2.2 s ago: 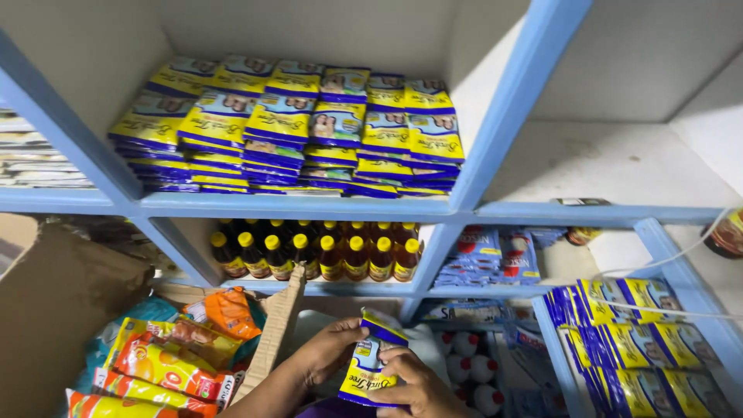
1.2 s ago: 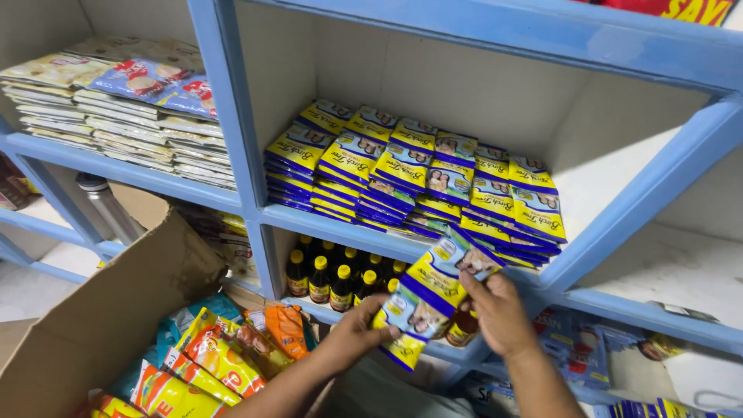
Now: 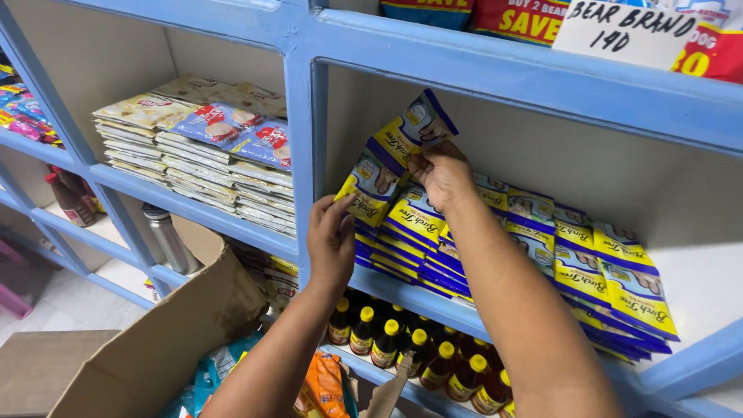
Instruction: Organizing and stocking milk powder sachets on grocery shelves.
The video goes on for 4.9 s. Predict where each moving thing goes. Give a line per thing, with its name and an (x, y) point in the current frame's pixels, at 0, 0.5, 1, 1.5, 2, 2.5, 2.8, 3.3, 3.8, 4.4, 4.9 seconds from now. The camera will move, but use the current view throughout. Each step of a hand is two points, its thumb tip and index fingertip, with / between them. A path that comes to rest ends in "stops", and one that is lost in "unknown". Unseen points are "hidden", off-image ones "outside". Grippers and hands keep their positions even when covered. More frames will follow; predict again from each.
yellow Birch Tree twin sachet: (389, 159) (375, 183) (372, 186) (375, 168) (378, 180) stops
left hand: (349, 219)/(353, 197) (349, 235)/(353, 207) (355, 249)/(350, 206) (359, 300)/(370, 283) (382, 348)/(391, 342) outside outside outside outside outside outside
right hand: (424, 147)/(424, 143) (409, 160)/(414, 140) (368, 173)/(365, 164) (341, 184)/(344, 168) (429, 274)/(428, 257) outside outside outside outside outside outside

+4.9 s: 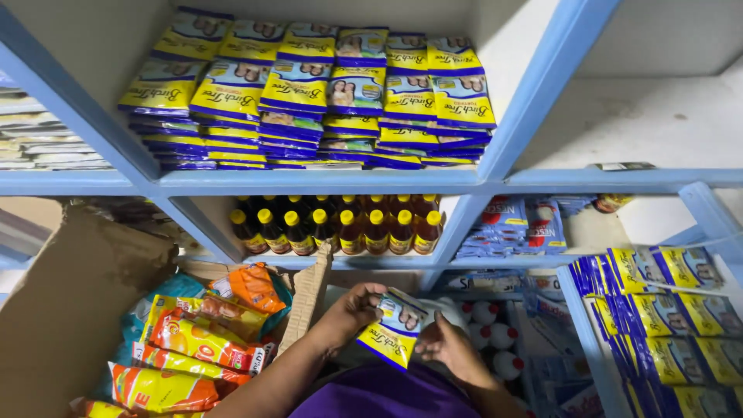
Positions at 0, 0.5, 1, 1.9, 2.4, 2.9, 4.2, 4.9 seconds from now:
yellow Birch Tree twin sachet: (395, 327) (413, 273) (417, 193) (452, 37) (446, 64) (450, 61) (440, 67) (440, 67)
left hand: (379, 316)/(386, 292) (372, 308)/(377, 277) (371, 251)/(380, 235) (420, 104)/(433, 79) (428, 97)/(431, 81) (373, 185)/(381, 168) (368, 312)/(377, 306) (378, 313)/(383, 309)
right hand: (437, 318)/(422, 327) (443, 242)/(435, 231) (436, 163)/(435, 143) outside (417, 57)/(419, 43) (413, 58)/(427, 38) (596, 297)/(613, 293) (612, 263)/(643, 254)

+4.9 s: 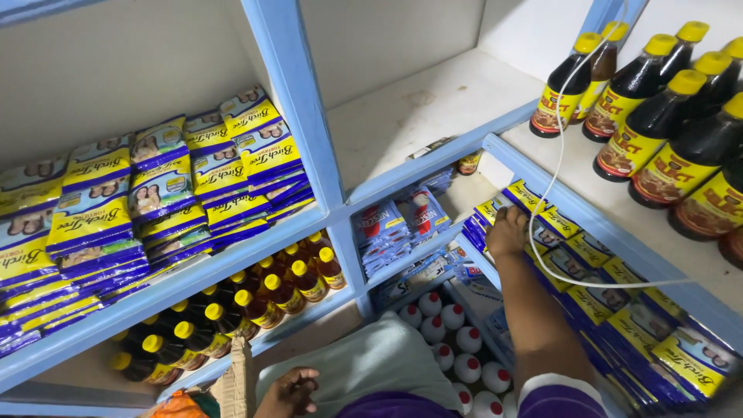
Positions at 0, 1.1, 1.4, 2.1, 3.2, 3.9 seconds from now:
yellow Birch Tree twin sachet: (499, 215) (343, 368) (309, 395) (256, 301) (179, 164) (188, 168)
left hand: (310, 384)/(315, 376) (295, 390)/(306, 376) (258, 390)/(269, 368) (162, 310)/(159, 289) (97, 139)/(96, 116) (138, 158)/(133, 136)
right hand: (484, 227)/(502, 208) (347, 393)/(337, 385) outside (290, 382)/(263, 380) (166, 225)/(142, 218) (165, 213)/(147, 205)

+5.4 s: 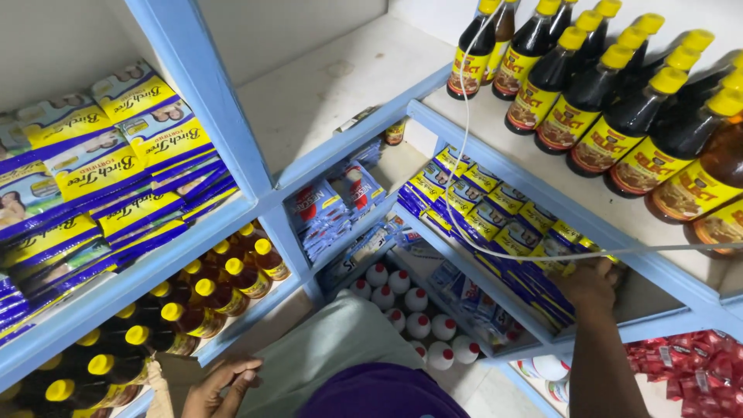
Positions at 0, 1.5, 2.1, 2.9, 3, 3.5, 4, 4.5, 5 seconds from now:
yellow Birch Tree twin sachet: (586, 261) (250, 353) (239, 384) (160, 356) (134, 346) (18, 341) outside outside outside
left hand: (250, 373)/(258, 364) (239, 371)/(250, 349) (217, 376)/(196, 332) (168, 374)/(169, 350) (167, 378)/(159, 351) (73, 395)/(30, 376) outside outside outside
right hand: (546, 272)/(576, 253) (287, 364)/(260, 354) (289, 398)/(263, 351) (184, 332)/(171, 327) (153, 310)/(137, 299) (71, 264)/(69, 266) outside outside outside

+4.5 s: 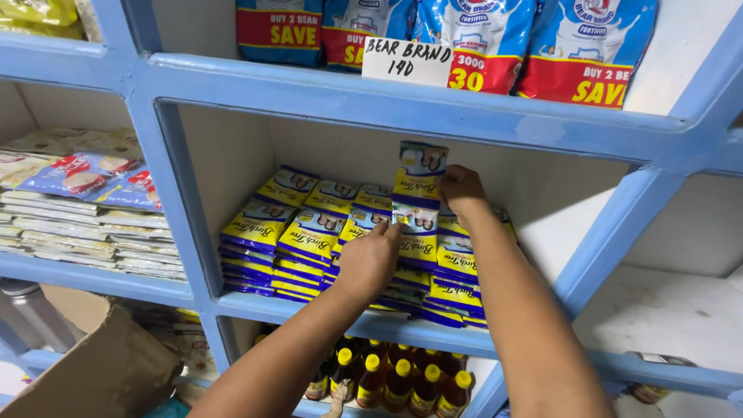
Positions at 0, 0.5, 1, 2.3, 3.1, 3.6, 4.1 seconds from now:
yellow Birch Tree twin sachet: (418, 202) (408, 223) (409, 223) (413, 220) (419, 218) stops
small white price tag: (392, 307) (392, 307) (392, 307) (392, 307) (392, 307) (392, 299) (381, 294)
left hand: (392, 247)/(400, 226) (393, 254)/(398, 240) (382, 265)/(392, 241) (380, 283)/(379, 246) (383, 357)/(395, 331) (383, 399)/(395, 383) outside
right hand: (436, 182)/(437, 185) (410, 208)/(406, 197) (416, 214)/(409, 201) (392, 224)/(389, 208) (362, 228)/(365, 214) (408, 308)/(407, 298) (398, 294)/(399, 288)

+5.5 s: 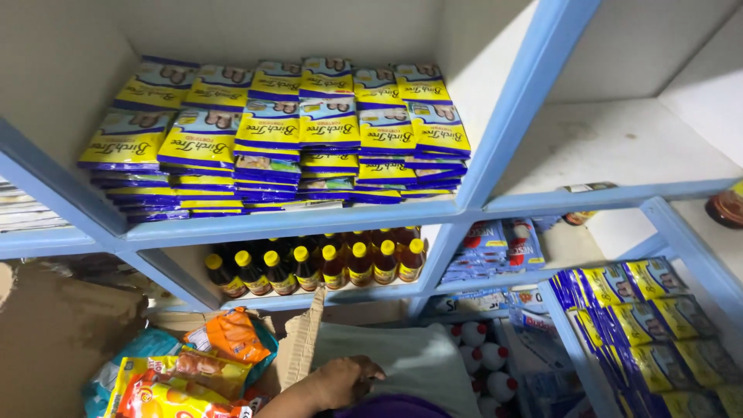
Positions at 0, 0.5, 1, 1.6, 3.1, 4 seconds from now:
yellow Birch Tree twin sachet: hidden (632, 361) (414, 355) (381, 356) (361, 308) (377, 322)
left hand: (370, 389)/(383, 376) (382, 382)/(392, 371) (378, 348)/(387, 328) (376, 338)/(388, 329) (346, 296)/(354, 284) (362, 312)/(370, 299)

